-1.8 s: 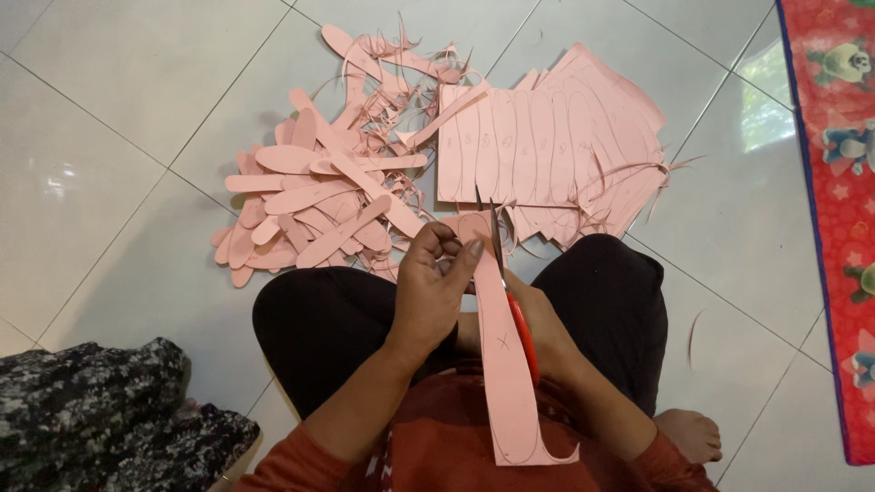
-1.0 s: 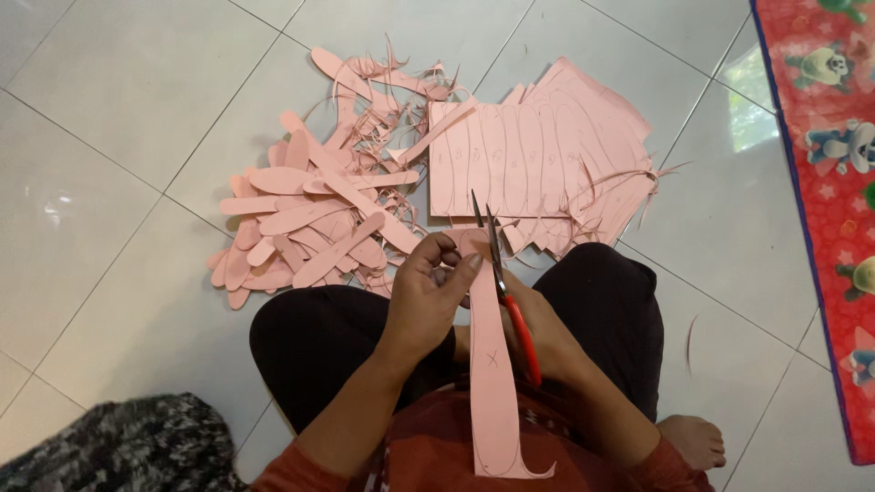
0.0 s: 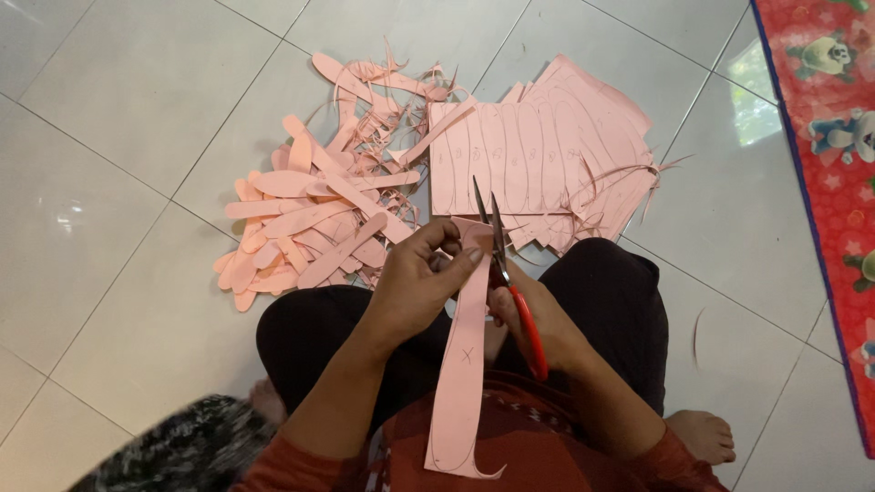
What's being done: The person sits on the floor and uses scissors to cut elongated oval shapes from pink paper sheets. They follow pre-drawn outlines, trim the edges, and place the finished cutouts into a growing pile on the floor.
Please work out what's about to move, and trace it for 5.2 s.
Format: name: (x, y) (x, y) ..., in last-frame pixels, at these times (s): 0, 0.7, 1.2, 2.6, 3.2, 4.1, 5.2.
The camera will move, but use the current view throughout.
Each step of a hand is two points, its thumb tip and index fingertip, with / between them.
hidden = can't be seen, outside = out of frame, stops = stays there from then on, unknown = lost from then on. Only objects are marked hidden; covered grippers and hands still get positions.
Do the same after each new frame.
red-handled scissors: (506, 279) (505, 296) (507, 299) (506, 299) (505, 297) (510, 300) (507, 307)
pink paper strip marked with an X: (466, 353) (410, 355) (369, 318) (362, 270) (361, 218) (372, 193) (391, 168)
left hand: (477, 253)/(474, 251) (460, 263)/(464, 251) (431, 237)/(458, 237) (465, 254)/(472, 252) (466, 243)/(461, 229) (470, 254)/(458, 214) (446, 245)/(443, 205)
right hand: (495, 287)/(479, 280) (494, 304)/(500, 318) (500, 306)/(494, 329) (500, 308)/(484, 318) (496, 304)/(488, 322) (505, 311)/(503, 330) (497, 320)/(508, 338)

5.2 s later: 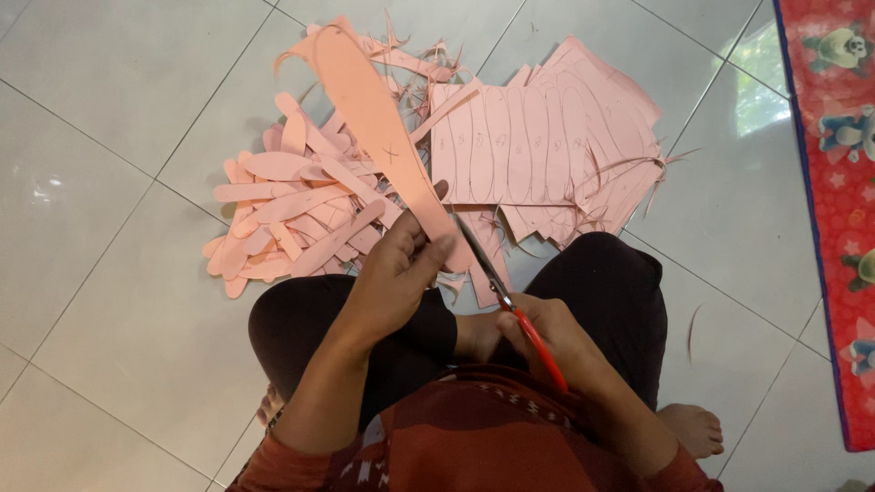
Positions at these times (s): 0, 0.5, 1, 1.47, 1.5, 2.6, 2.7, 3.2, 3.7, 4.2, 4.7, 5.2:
red-handled scissors: (506, 301) (498, 302) (501, 307) (500, 302) (499, 302) (508, 331) (510, 333) (516, 345) (516, 353) (509, 313) (505, 281) (502, 298)
pink paper strip marked with an X: (391, 156) (424, 170) (424, 173) (419, 169) (419, 168) (433, 212) (434, 217) (453, 239) (447, 240) (467, 264) (457, 277) (473, 311)
left hand: (448, 238)/(444, 196) (462, 253)/(439, 209) (463, 254)/(442, 212) (450, 241)/(433, 203) (444, 236)/(428, 200) (443, 234)/(431, 203) (444, 237)/(433, 212) (464, 254)/(452, 236) (443, 226)/(427, 198) (463, 245)/(452, 222) (448, 230)/(458, 229) (461, 259)/(442, 218)
right hand: (496, 315)/(506, 332) (486, 324)/(482, 318) (489, 322)/(500, 334) (485, 315)/(490, 328) (485, 315)/(490, 327) (483, 318)/(493, 322) (486, 324)/(485, 313) (474, 335)/(471, 292) (487, 327)/(487, 320) (479, 324)/(479, 293) (489, 298)/(490, 303) (477, 313)/(466, 284)

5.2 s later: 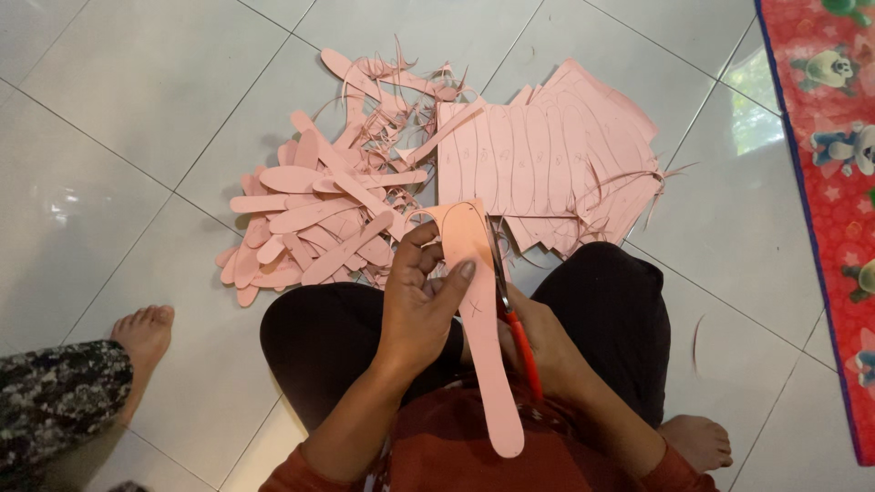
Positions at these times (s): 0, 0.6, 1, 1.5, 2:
pink paper strip marked with an X: (480, 317) (479, 316) (487, 336) (475, 334) (477, 346)
left hand: (468, 266)/(449, 226) (462, 257)/(446, 225) (481, 261)/(477, 245) (477, 258)/(472, 242) (490, 269)/(484, 250)
right hand: (484, 319)/(472, 292) (491, 317)/(487, 311) (490, 309)/(478, 272) (500, 307)/(490, 295) (499, 312)/(493, 261)

